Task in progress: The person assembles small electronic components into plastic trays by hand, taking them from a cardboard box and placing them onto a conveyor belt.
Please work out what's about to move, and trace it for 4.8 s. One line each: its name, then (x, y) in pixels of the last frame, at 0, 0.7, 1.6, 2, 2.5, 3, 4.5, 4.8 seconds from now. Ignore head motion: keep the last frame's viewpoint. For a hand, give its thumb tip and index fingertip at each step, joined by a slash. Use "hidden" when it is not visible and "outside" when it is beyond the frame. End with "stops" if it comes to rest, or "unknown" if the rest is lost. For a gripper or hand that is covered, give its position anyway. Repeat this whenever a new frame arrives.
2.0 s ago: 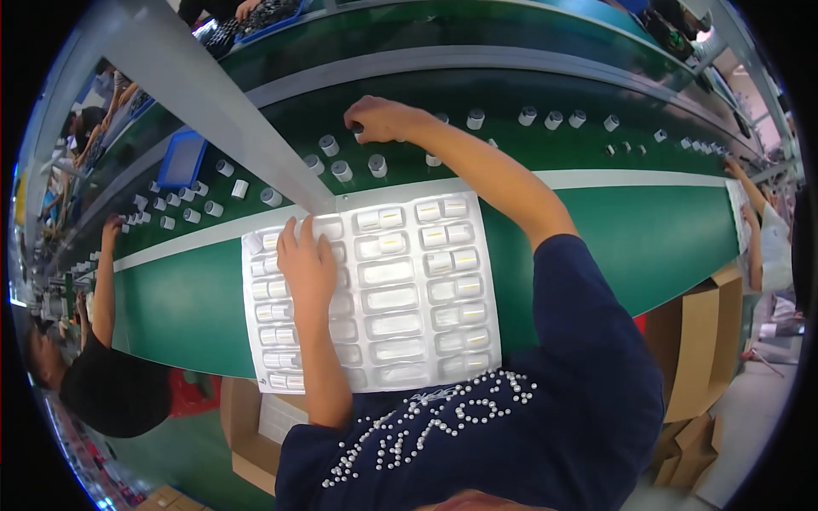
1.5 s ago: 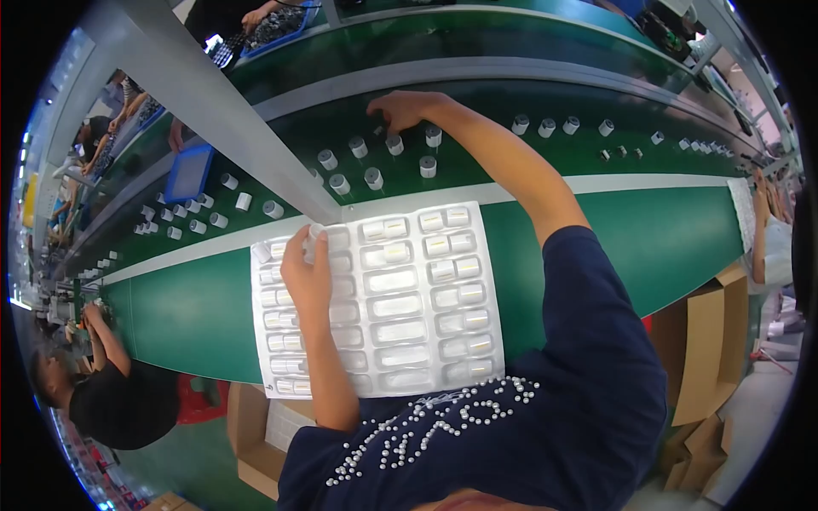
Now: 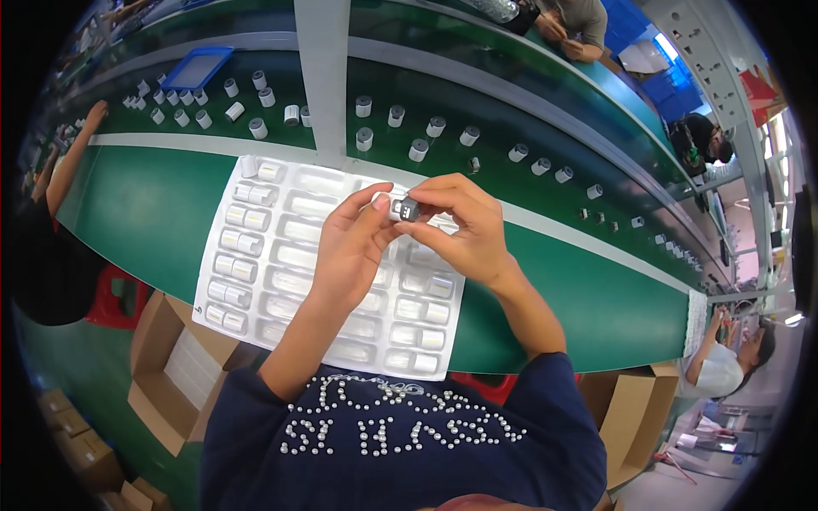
white cylindrical housing: (386, 207) (405, 224) hidden hidden (496, 167) stops
white cylindrical housing: hidden hidden (451, 245) (436, 214) (429, 233) (459, 236) (537, 196) (537, 196)
small dark electronic module: (406, 208) (410, 231) hidden hidden hidden hidden hidden hidden
small dark electronic module: (474, 165) (474, 165) (465, 150) (480, 182) (462, 238) hidden hidden hidden
small dark electronic module: (584, 212) (584, 212) (584, 212) (584, 212) (584, 212) (584, 212) (573, 174) (554, 201)
left hand: (375, 199)/(389, 187) (419, 237)/(414, 220) (441, 246)/(441, 222) (411, 194)/(431, 208) (413, 199)/(425, 223) (433, 227)/(437, 233) (471, 249)/(481, 229) (457, 236)/(473, 232)
right hand: (410, 229)/(414, 191) (414, 244)/(418, 218) (461, 158)/(461, 143) (485, 191)/(482, 158) (441, 257)/(444, 203) (442, 262)/(439, 225) (566, 173)/(561, 162) (542, 183)/(518, 168)

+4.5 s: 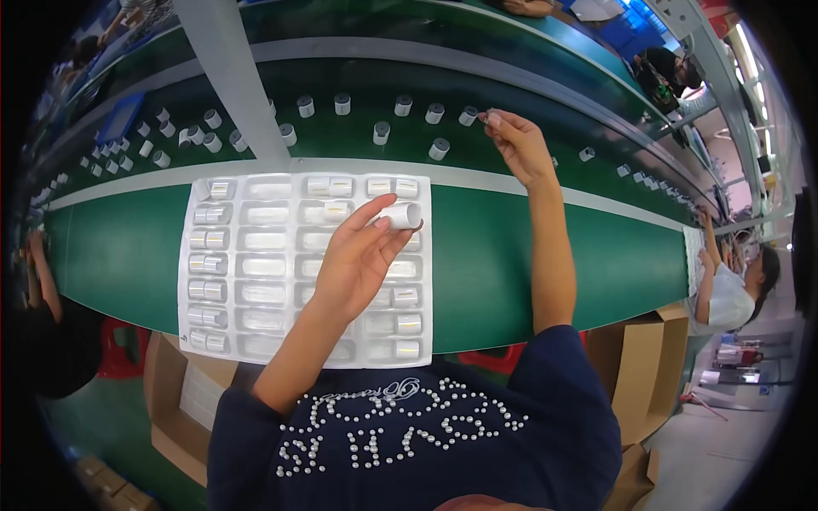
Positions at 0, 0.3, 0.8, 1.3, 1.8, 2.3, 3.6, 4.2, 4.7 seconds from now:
white cylindrical housing: (401, 216) (388, 209) (372, 213) (363, 212) (347, 207) (354, 215) (363, 144) stops
small dark electronic module: (484, 118) (431, 147) (399, 182) (383, 196) (367, 209) (368, 217) hidden hidden hidden
small dark electronic module: (523, 150) (523, 150) (523, 150) (523, 150) (523, 150) (523, 150) (463, 125) (400, 165) (384, 193)
left hand: (380, 220)/(393, 198) (368, 210)/(389, 203) (356, 206)/(377, 192) (360, 214)/(374, 196) (345, 207)/(356, 185) (371, 213)/(380, 196) (357, 221)/(368, 201) (351, 217)/(355, 190) (351, 224)/(372, 195)
right hand: (491, 121)/(487, 112) (447, 135)/(422, 127) (408, 194)/(396, 163) (400, 220)/(390, 183) (390, 224)/(378, 196) (386, 232)/(372, 205) (457, 126)/(462, 117) (416, 152)/(384, 144) (392, 216)/(380, 165)

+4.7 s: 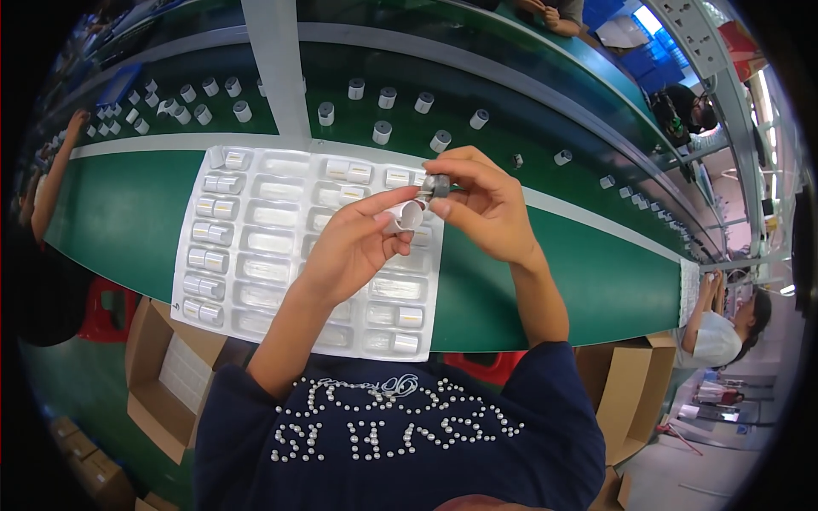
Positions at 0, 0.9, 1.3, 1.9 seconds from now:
white cylindrical housing: (404, 216) (397, 211) (458, 152) (460, 151)
small dark electronic module: (437, 187) (406, 217) hidden hidden
small dark electronic module: (518, 161) (518, 161) (504, 154) (496, 150)
left hand: (390, 212)/(412, 186) (406, 215)/(414, 192) (428, 277)/(431, 251) (405, 327)/(417, 310)
right hand: (436, 211)/(432, 158) (415, 236)/(409, 199) (461, 165)/(463, 144) (490, 156)/(500, 141)

